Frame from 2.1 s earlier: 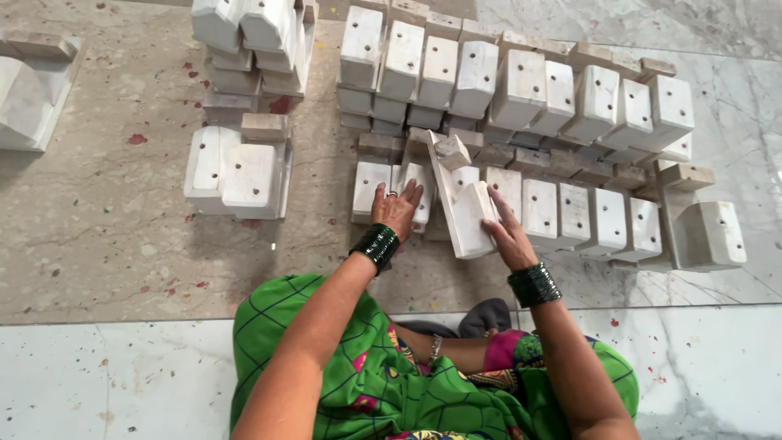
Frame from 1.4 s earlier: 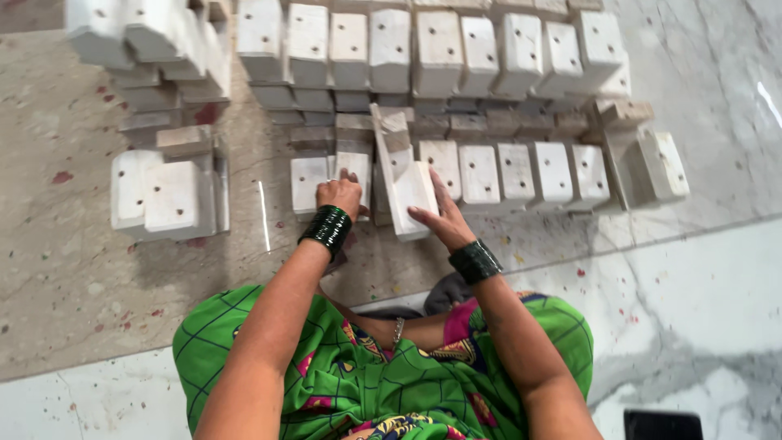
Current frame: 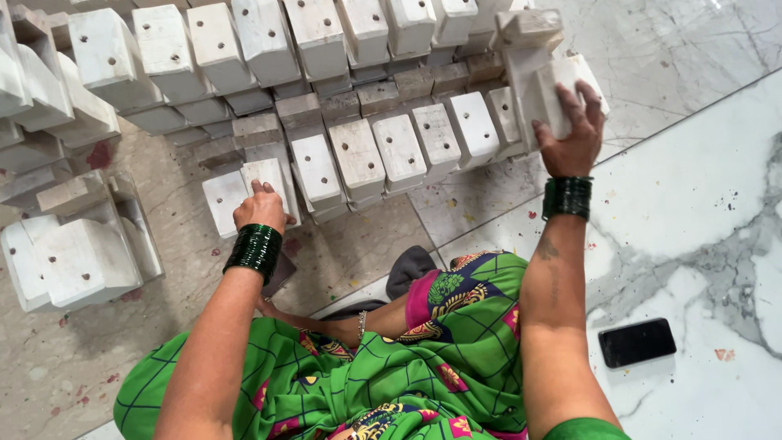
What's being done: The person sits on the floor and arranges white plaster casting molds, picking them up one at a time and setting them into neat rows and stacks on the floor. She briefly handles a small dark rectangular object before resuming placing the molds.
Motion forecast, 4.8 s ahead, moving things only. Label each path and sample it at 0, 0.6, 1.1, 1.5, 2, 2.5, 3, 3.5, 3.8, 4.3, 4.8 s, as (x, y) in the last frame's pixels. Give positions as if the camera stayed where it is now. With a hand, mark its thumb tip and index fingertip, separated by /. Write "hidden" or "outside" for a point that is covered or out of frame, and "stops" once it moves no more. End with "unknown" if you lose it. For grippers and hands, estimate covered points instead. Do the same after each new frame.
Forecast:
white plaster mold with two holes: (552, 88) (527, 104) (527, 94) (527, 92) (523, 105) stops
left hand: (291, 222)/(267, 192) (301, 221)/(272, 190) (307, 214)/(276, 180) (307, 212)/(275, 175) (304, 206)/(275, 172) (296, 214)/(269, 181) (298, 218)/(274, 182) (297, 237)/(289, 188) (297, 239)/(291, 190) (269, 235)/(213, 185) (293, 230)/(247, 185)
right hand: (536, 127)/(558, 88) (530, 138)/(538, 105) (526, 124)/(539, 90) (523, 124)/(541, 92) (618, 109)/(666, 105) (642, 131)/(638, 131) (600, 115)/(613, 110) (350, 184)/(358, 143) (349, 192)/(359, 151) stops

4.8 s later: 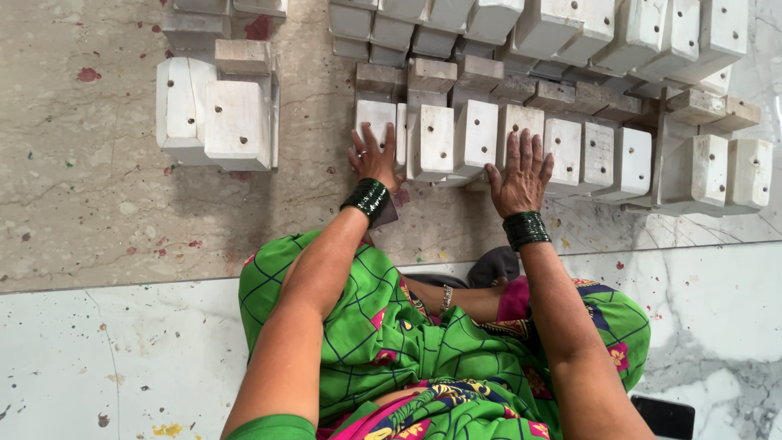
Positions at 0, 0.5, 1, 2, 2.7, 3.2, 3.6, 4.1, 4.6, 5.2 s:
white plaster mold with two holes: (434, 133) (434, 133) (434, 133) (434, 133) (434, 133) (434, 133) (434, 133) (434, 133) (434, 133) (447, 117)
cream-white plaster mold with two holes: (237, 115) (237, 115) (235, 110) (362, 104) (384, 115) stops
left hand: (407, 178)/(390, 116) (348, 127)/(324, 76) (287, 128)/(254, 89) (387, 135)/(355, 87) (412, 160)/(397, 110) (397, 159)/(389, 107) (376, 163)/(387, 120) (378, 156)/(397, 119) stops
right hand: (487, 164)/(514, 132) (488, 162)/(514, 129) (488, 161)/(514, 130) (484, 159)/(510, 128) (487, 161)/(513, 130) (488, 160)/(514, 130) (488, 161)/(514, 131) (488, 162)/(513, 131) (423, 158)/(439, 122) (452, 136)/(465, 96)

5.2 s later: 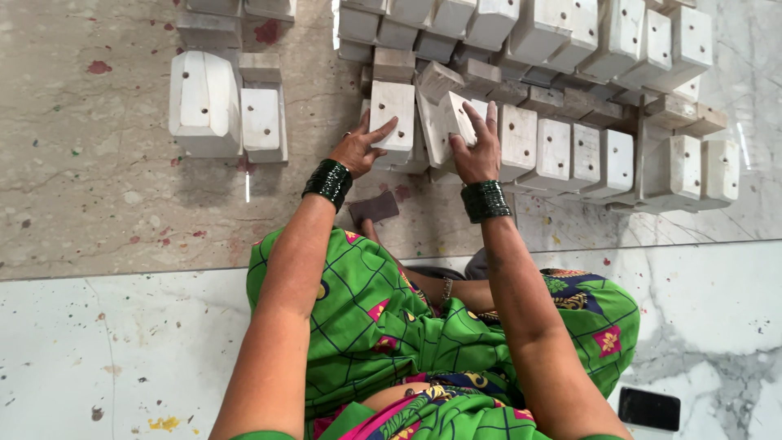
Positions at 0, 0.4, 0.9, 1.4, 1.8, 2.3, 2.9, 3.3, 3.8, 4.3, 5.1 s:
white plaster mold with two holes: (484, 117) (484, 117) (484, 117) (484, 117) (484, 117) (476, 126) (590, 144) (645, 152) (648, 143) (648, 154) (648, 154)
white plaster mold with two holes: (450, 117) (452, 117) (581, 127) (593, 152) stops
cream-white plaster mold with two holes: (391, 112) (390, 113) (390, 114) (387, 114) (389, 115) (392, 115) (391, 114) (389, 114) (389, 114) (389, 115) (476, 149)
left hand: (386, 153)/(401, 116) (383, 153)/(399, 116) (386, 155)/(394, 119) (406, 159)/(385, 109) (408, 158)/(386, 107) (413, 159)/(392, 106) (412, 161)/(391, 107) (409, 159)/(388, 106) (410, 158)/(389, 107) (408, 157)/(387, 107) (453, 197)/(466, 154)
right hand: (453, 136)/(465, 99) (467, 126)/(478, 94) (580, 156)/(596, 132) (571, 175)/(598, 149) (494, 152)/(526, 118) (448, 141)/(475, 104) (585, 175)/(612, 143) (624, 165)/(665, 142) (627, 167)/(656, 135) (560, 209)/(568, 189) (475, 209)/(489, 177)

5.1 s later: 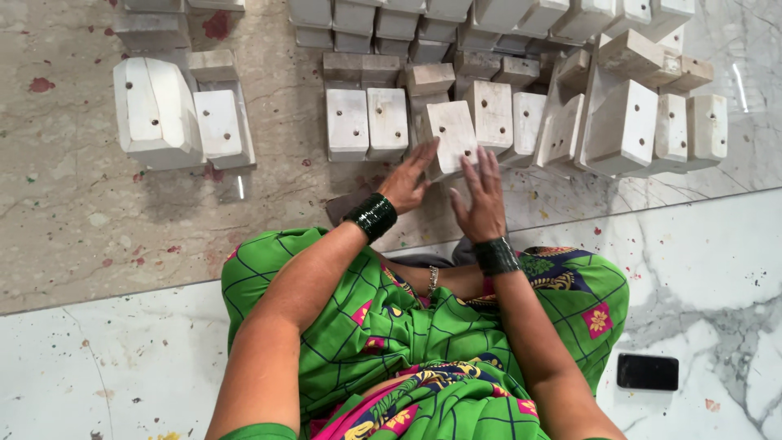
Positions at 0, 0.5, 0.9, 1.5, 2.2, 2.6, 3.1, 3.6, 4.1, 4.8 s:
cream-white plaster mold with two holes: (447, 130) (449, 108) stops
white plaster mold with two holes: (220, 120) (220, 120) (220, 120) (219, 115) (220, 115) (261, 107) (360, 105) (388, 114) (382, 108) (402, 113)
left hand: (430, 181)/(439, 135) (311, 151)/(262, 117) (306, 166)/(287, 158) (255, 138)/(231, 112) (252, 141)/(179, 103) (267, 116)/(221, 88) (374, 134)/(342, 99) (410, 163)/(363, 105) (408, 140)/(357, 104) (429, 155)/(381, 95)
right hand: (453, 192)/(463, 157) (428, 152)/(442, 109) (428, 145)/(442, 107) (427, 137)/(437, 88) (427, 142)/(434, 92) (425, 139)/(432, 90) (422, 127)/(433, 89) (422, 124)/(434, 90) unknown

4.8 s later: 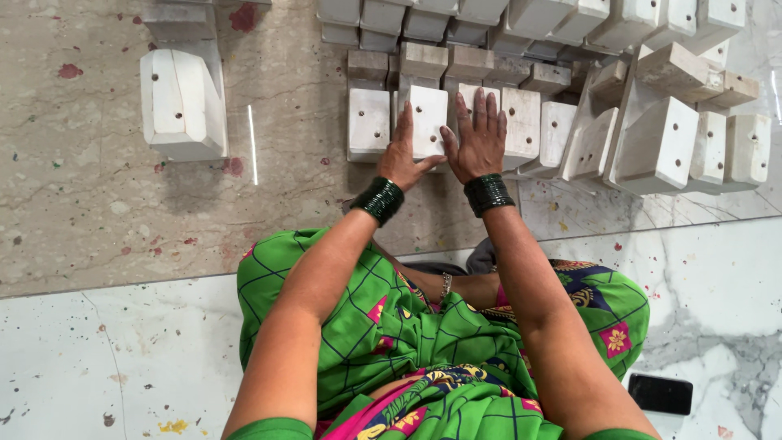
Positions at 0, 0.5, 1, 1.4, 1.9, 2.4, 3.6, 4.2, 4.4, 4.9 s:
white plaster mold with two holes: (660, 134) (660, 134) (660, 134) (660, 134) (660, 134) (660, 134) (664, 139) (717, 185) (698, 209) (514, 187)
left hand: (449, 158)/(405, 95) (443, 156)/(408, 89) (397, 172)/(384, 110) (389, 155)/(388, 110) (385, 155)/(386, 114) (379, 177)/(377, 127) (352, 187)/(356, 137) (364, 185)/(361, 135) (369, 176)/(366, 157) (441, 250)/(445, 162)
right hand: (442, 125)/(459, 90) (439, 125)/(457, 88) (437, 126)/(457, 91) (434, 129)/(453, 95) (434, 128)/(453, 94) (427, 128)/(455, 83) (655, 143)/(712, 141) (686, 197)/outside (668, 233)/(769, 226) (552, 231)/(588, 154)

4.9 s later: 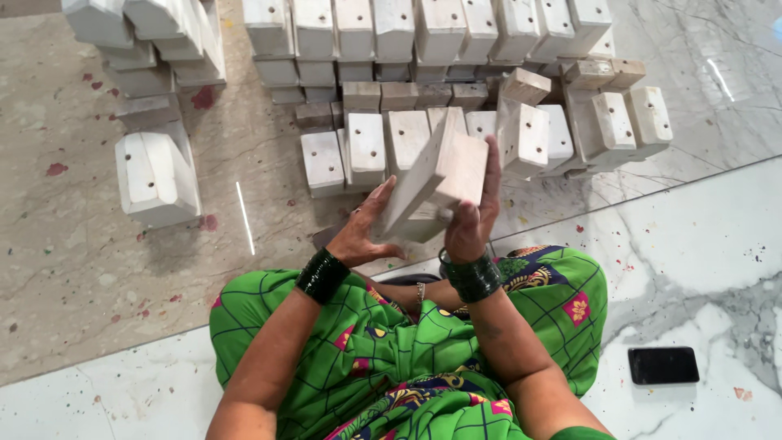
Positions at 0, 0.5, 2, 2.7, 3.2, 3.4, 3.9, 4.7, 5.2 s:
white plaster mold with two holes: (437, 177) (387, 170) (327, 143) (324, 142) (324, 141) (324, 141) (326, 139) (329, 149) (318, 152)
left hand: (405, 255)/(390, 175) (379, 206)/(384, 193) (319, 166)/(313, 151) (310, 161)/(316, 163) (309, 164)/(308, 157) (311, 165)/(310, 158) (311, 165)/(310, 158) (362, 181)/(318, 142) (344, 197)/(322, 147)
right hand: (470, 204)/(495, 138) (381, 219)/(409, 152) (300, 143)/(301, 119) (300, 153)/(294, 123) (293, 155)/(291, 114) (294, 156)/(291, 114) (296, 153)/(292, 111) (427, 227)/(409, 207) (598, 128)/(657, 109)

